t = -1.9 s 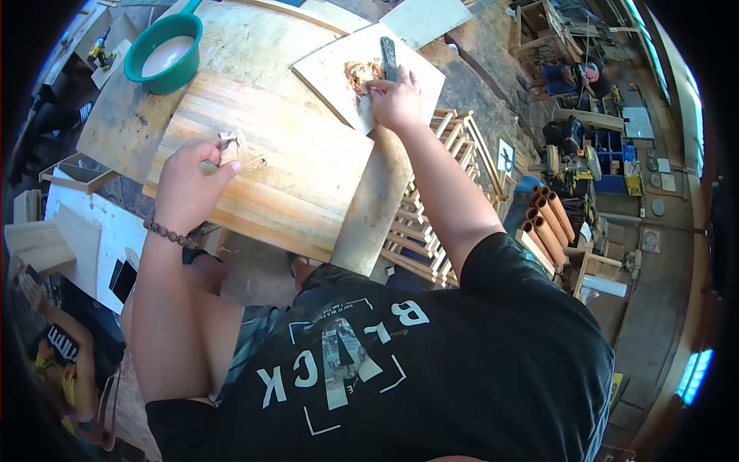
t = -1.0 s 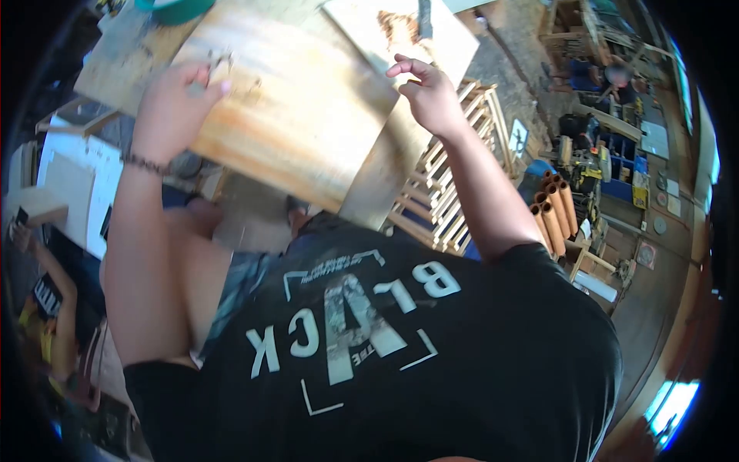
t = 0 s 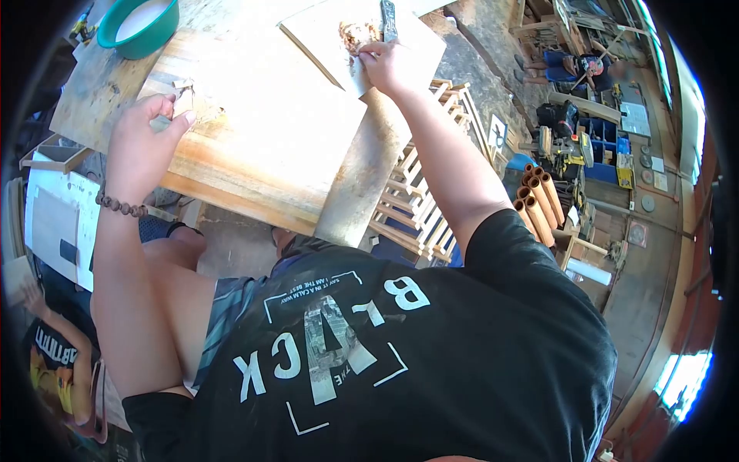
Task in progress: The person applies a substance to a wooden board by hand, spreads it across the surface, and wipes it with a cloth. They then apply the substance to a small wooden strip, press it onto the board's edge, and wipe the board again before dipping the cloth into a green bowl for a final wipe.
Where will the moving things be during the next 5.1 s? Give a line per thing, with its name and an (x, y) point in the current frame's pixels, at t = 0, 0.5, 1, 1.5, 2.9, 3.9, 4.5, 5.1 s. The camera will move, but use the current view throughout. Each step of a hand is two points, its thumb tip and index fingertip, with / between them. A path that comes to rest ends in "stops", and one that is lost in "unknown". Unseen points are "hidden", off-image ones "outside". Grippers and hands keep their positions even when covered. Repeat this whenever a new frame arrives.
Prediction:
crumpled stained cloth: (182, 97) (180, 98) hidden hidden hidden hidden hidden (243, 110)
left hand: (186, 115)/(168, 118) (183, 109)/(162, 114) (171, 119)/(162, 121) (170, 125)/(161, 120) (177, 133)/(169, 128) (168, 123)/(161, 128) (171, 116)/(166, 110) (243, 137)/(233, 130)
right hand: (362, 54)/(365, 52) (350, 99)/(340, 96) (321, 200)/(299, 198) (314, 219)/(294, 193) (332, 213)/(294, 198) (340, 204)/(302, 192) (339, 198)/(318, 183) (301, 149)/(320, 82)

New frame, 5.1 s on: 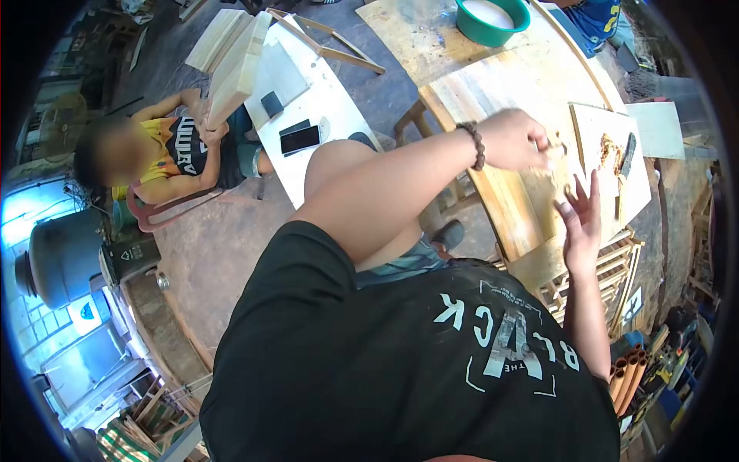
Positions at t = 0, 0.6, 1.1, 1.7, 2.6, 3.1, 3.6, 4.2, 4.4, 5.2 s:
crumpled stained cloth: (554, 151) (538, 238) (512, 217) (517, 177) (522, 210) (486, 127) (560, 248) (504, 176) (480, 153) (469, 97)
left hand: (546, 166)/(537, 155) (523, 150)/(512, 141) (529, 127)/(520, 118) (518, 104)/(509, 100) (459, 32)/(425, 6) (463, 43)/(449, 30) (502, 107)/(506, 104) (513, 100)/(524, 95) (503, 73)/(512, 69) (476, 56)/(473, 53)
right hand: (565, 203)/(592, 172) (537, 257)/(539, 237) (522, 232)/(514, 212) (522, 191)/(519, 173) (532, 224)/(520, 207) (494, 140)/(485, 121) (573, 265)/(560, 250) (461, 133)/(455, 118) (486, 156)/(475, 139) (476, 120)/(469, 106)

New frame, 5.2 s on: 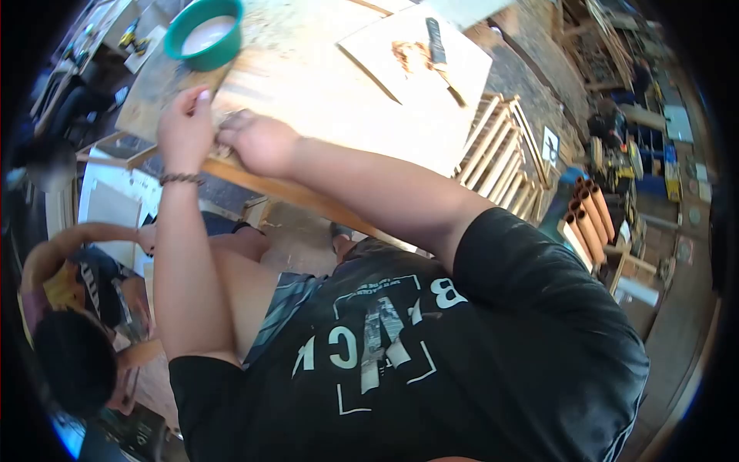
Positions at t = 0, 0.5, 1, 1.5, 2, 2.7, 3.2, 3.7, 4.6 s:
laminated wooden board: (318, 141) (318, 141) (318, 141) (315, 140) (316, 139) (312, 147) (338, 168) (396, 153) (337, 160)
crumpled stained cloth: (224, 136) (444, 119) (299, 79) (447, 182) (342, 209) (405, 213) (457, 181) (467, 87) (453, 133)
left hand: (206, 95)/(205, 91) (199, 110)/(194, 106) (194, 115)/(189, 115) (180, 134)/(188, 151) (187, 146)/(193, 154) (188, 144)/(200, 156) (182, 206)/(198, 203) (152, 198)/(179, 168) (271, 42)/(243, 62)
right hand: (244, 149)/(229, 144) (453, 128)/(450, 111) (324, 90)/(314, 74) (466, 192)/(460, 178) (378, 234)/(366, 231) (432, 223)/(419, 220) (469, 183)/(473, 162) (512, 110)/(510, 81) (465, 134)/(466, 130)

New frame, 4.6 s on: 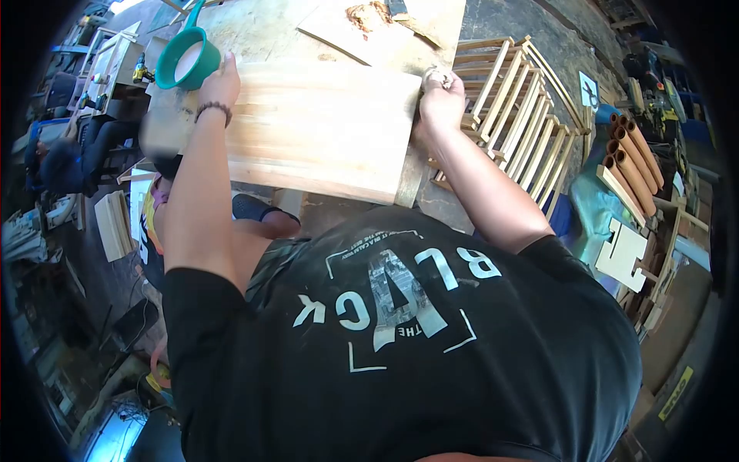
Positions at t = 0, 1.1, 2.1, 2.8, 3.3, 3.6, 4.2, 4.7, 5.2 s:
laminated wooden board: (314, 129) (302, 131) (301, 120) (291, 131) (308, 120) (308, 119) (307, 119) (307, 118) (303, 129)
crumpled stained cloth: (438, 80) (287, 40) (239, 35) stops
left hand: (232, 52)/(223, 72) (228, 136)/(228, 135) (244, 110)/(244, 106) (214, 116)/(218, 116) (225, 127)/(226, 119) (224, 126)/(223, 118) (220, 127)/(220, 120) stops
right hand: (433, 74)/(436, 70) (257, 41)/(266, 34) (268, 126)/(265, 118) (258, 130)/(254, 124) (291, 75)/(289, 66) (390, 24)/(387, 13) (378, 33)/(371, 24) (381, 29)/(379, 27) (268, 118)/(262, 106)

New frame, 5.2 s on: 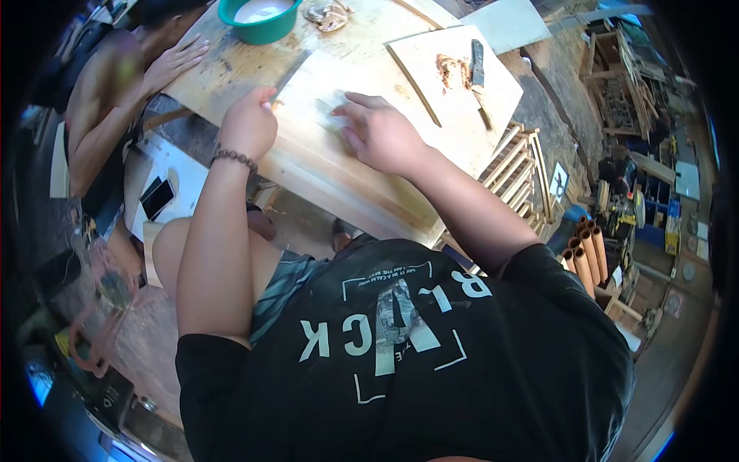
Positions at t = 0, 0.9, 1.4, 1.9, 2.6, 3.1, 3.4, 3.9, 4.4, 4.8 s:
left hand: (263, 104)/(271, 93) (257, 114)/(264, 98) stops
right hand: (344, 131)/(340, 113) (291, 107)/(299, 80) (290, 112)/(294, 83) (295, 118)/(301, 90) (287, 121)/(290, 88) (299, 116)/(298, 85) (292, 121)/(291, 88) (303, 118)/(299, 82) (292, 116)/(292, 84) (317, 126)/(315, 92)

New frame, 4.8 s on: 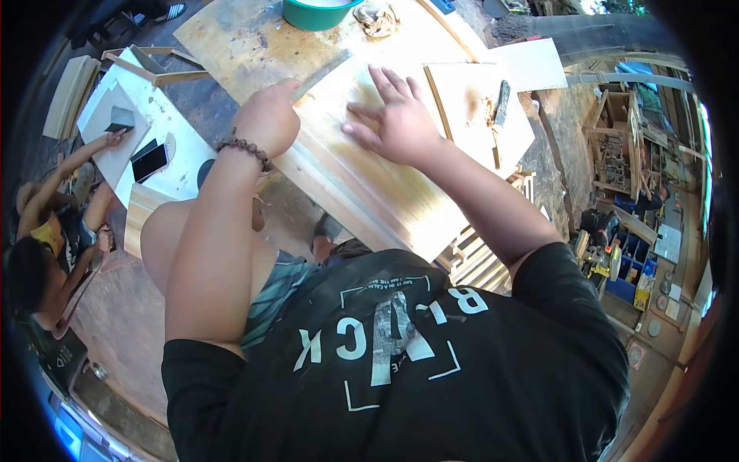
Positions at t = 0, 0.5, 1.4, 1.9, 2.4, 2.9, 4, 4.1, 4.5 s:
left hand: (285, 100)/(293, 86) (282, 100)/(290, 86) (298, 105)/(292, 88) (299, 109)/(292, 92) (298, 110)/(292, 90) (281, 103)/(278, 83) (288, 109)/(295, 91) stops
right hand: (347, 131)/(352, 95) (330, 118)/(343, 79) (322, 133)/(326, 95) (334, 134)/(348, 91) (347, 144)/(342, 104) (326, 144)/(334, 94) (477, 120)/(491, 110) (467, 125)/(482, 114) (490, 122)/(476, 127)

